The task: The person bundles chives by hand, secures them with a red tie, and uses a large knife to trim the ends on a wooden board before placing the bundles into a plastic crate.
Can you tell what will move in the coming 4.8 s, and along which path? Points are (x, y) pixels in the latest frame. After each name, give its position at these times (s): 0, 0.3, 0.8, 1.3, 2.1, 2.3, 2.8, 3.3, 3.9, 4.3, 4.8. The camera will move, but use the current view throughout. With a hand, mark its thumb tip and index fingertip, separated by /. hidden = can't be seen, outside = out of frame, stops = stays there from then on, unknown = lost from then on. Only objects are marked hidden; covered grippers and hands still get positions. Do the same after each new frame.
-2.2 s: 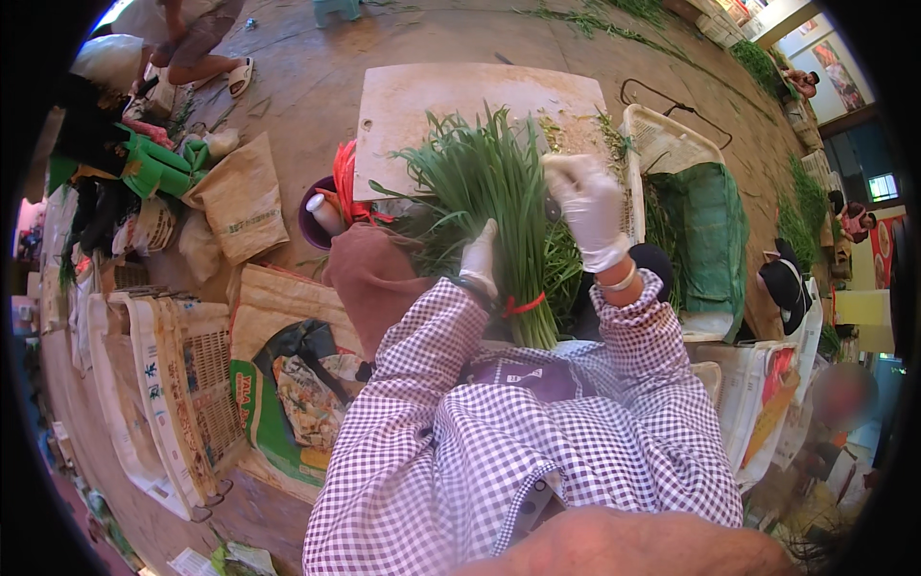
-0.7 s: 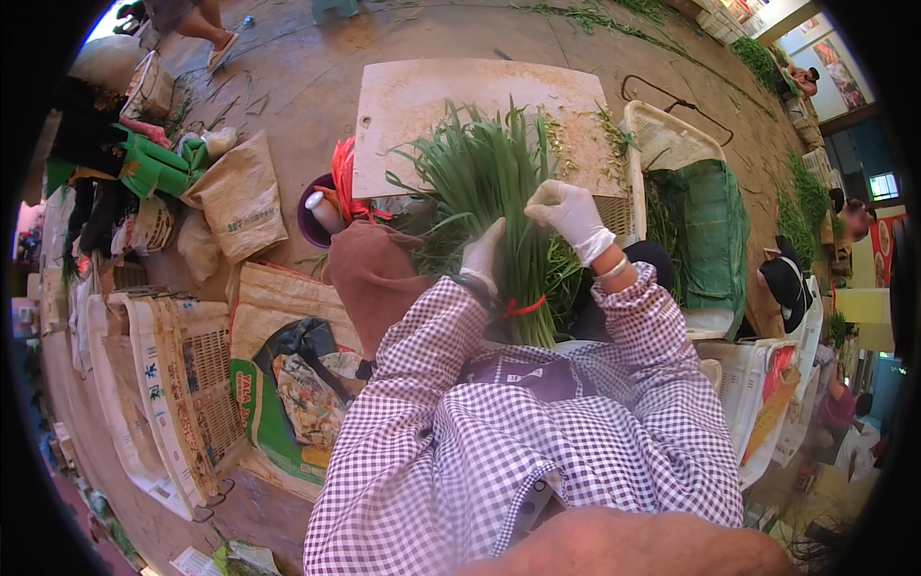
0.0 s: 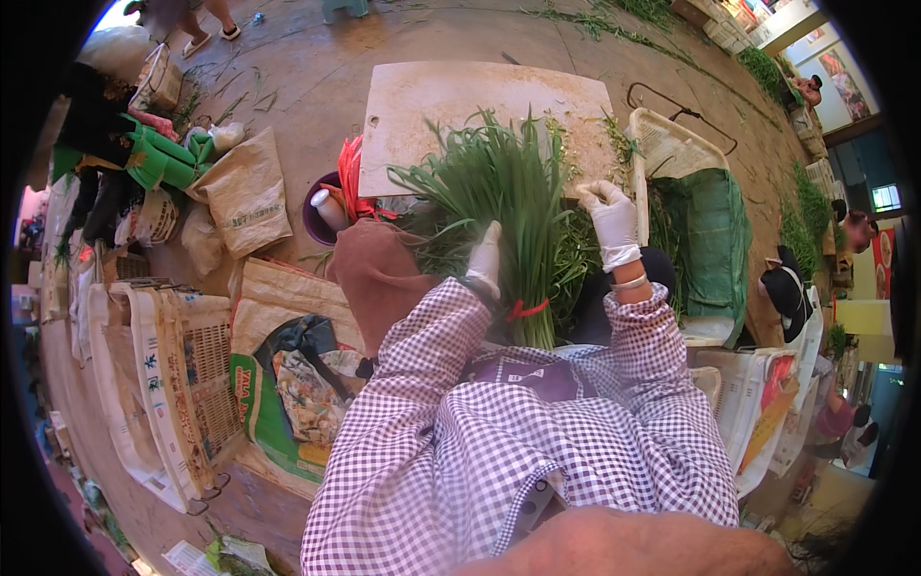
chive bundle with red tie: (518, 223) (521, 218) (523, 214) (490, 217) (594, 249) (640, 264) (722, 314) (775, 410) (681, 445) (671, 436) (680, 442)
left hand: (494, 223)/(510, 235) (502, 229)/(503, 238) (516, 229)/(518, 231) (460, 205)/(481, 200) (543, 217)/(531, 198) (527, 184)/(552, 173) (641, 236)/(645, 218) (613, 297)/(616, 287) (539, 223)/(542, 219) (533, 217)/(537, 214) (570, 221)/(570, 218)
right hand: (580, 192)/(583, 190) (521, 228)/(570, 182) (542, 215)/(558, 186) (547, 231)/(573, 183) (589, 290)/(619, 246) (619, 315)/(662, 273) (678, 325)/(676, 292) (811, 426)/(808, 395) (674, 410)/(679, 410) (659, 398)/(674, 392) (664, 397)/(689, 396)

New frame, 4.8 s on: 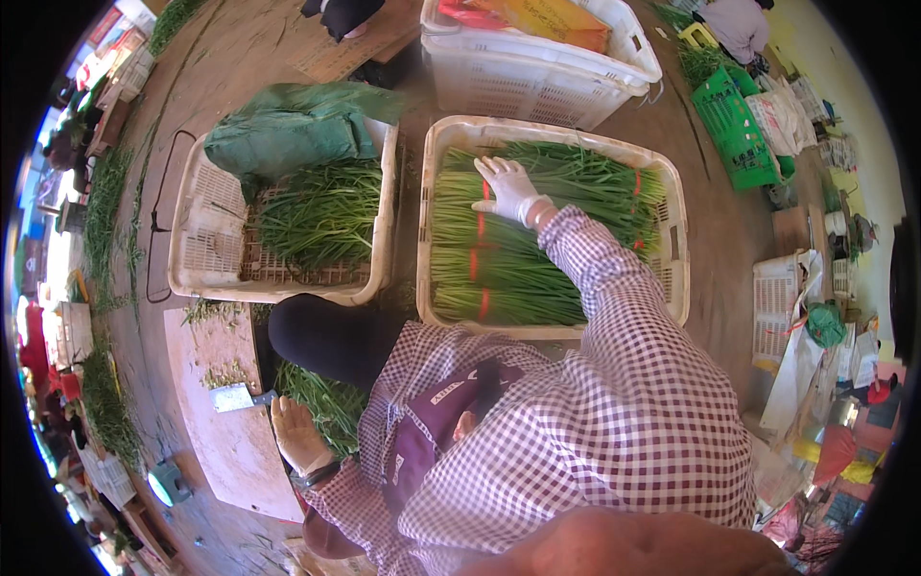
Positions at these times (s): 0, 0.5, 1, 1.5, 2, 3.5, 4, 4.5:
bunch of loose chives: (322, 216) (322, 216) (322, 216) (322, 216) (322, 216) (309, 221) (299, 225) (313, 229)
left hand: (270, 418)/(272, 399) (265, 408)/(266, 388) (264, 428)/(263, 409) (268, 429)/(267, 412) (285, 435)/(286, 424) (301, 405)/(306, 398) stops
right hand: (476, 207)/(480, 162) (494, 219)/(502, 179) (618, 186)/(631, 177) (550, 127)/(549, 112) (346, 186)/(348, 185) (346, 233)/(349, 232) (335, 183)/(343, 183) (364, 221)/(378, 186)

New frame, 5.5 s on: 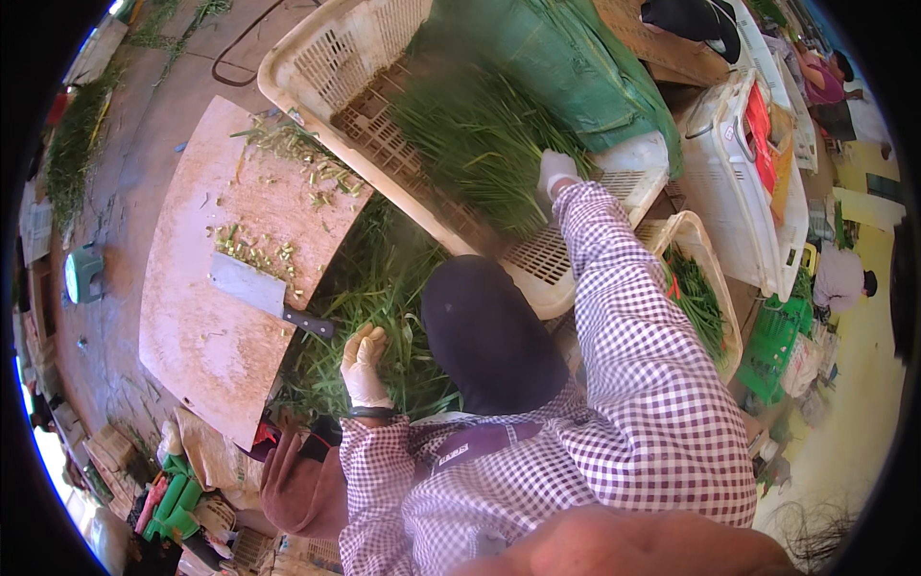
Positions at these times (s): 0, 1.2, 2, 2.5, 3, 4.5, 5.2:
bunch of loose chives: (486, 148) (482, 150) (484, 145) (474, 138) (457, 140) (468, 135) (467, 136)
left hand: (365, 337)/(368, 327) (365, 331)/(367, 320) (502, 184)/(498, 181) (506, 163)/(489, 185) (489, 183)/(479, 187) (490, 168)/(482, 174) (490, 171)/(484, 176)
right hand: (545, 181)/(550, 164) (532, 191)/(544, 153) (527, 175)/(535, 164) (501, 181)/(518, 166) (488, 153)/(485, 164) (511, 187)/(522, 157) (493, 186)/(515, 146)

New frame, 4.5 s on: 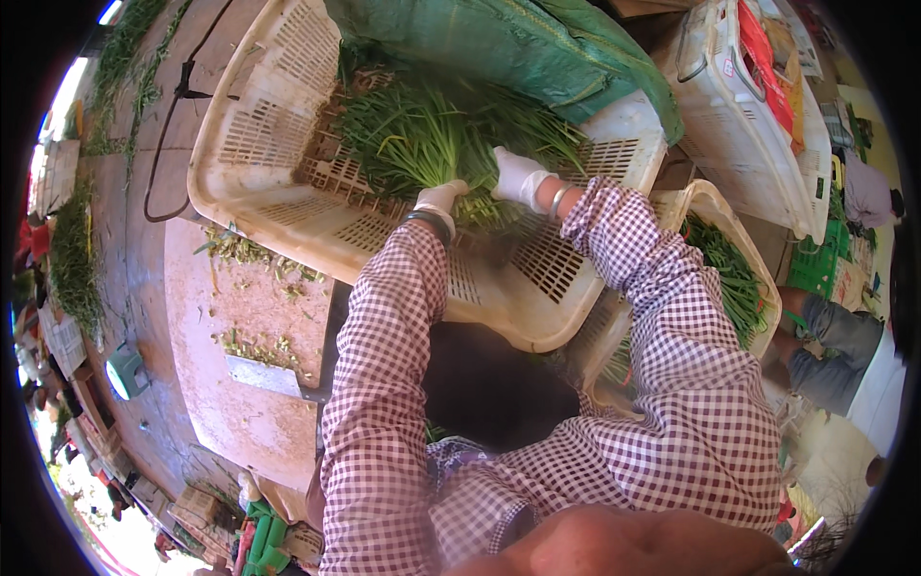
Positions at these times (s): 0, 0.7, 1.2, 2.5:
bunch of loose chives: (432, 151) (431, 151) (431, 152) (408, 141)
left hand: (465, 182)/(460, 188) (466, 184)/(464, 189) (469, 184)/(464, 191) (430, 182)/(428, 186)
right hand: (494, 196)/(499, 155) (474, 200)/(488, 145) (479, 211)/(485, 144) (471, 212)/(490, 155)

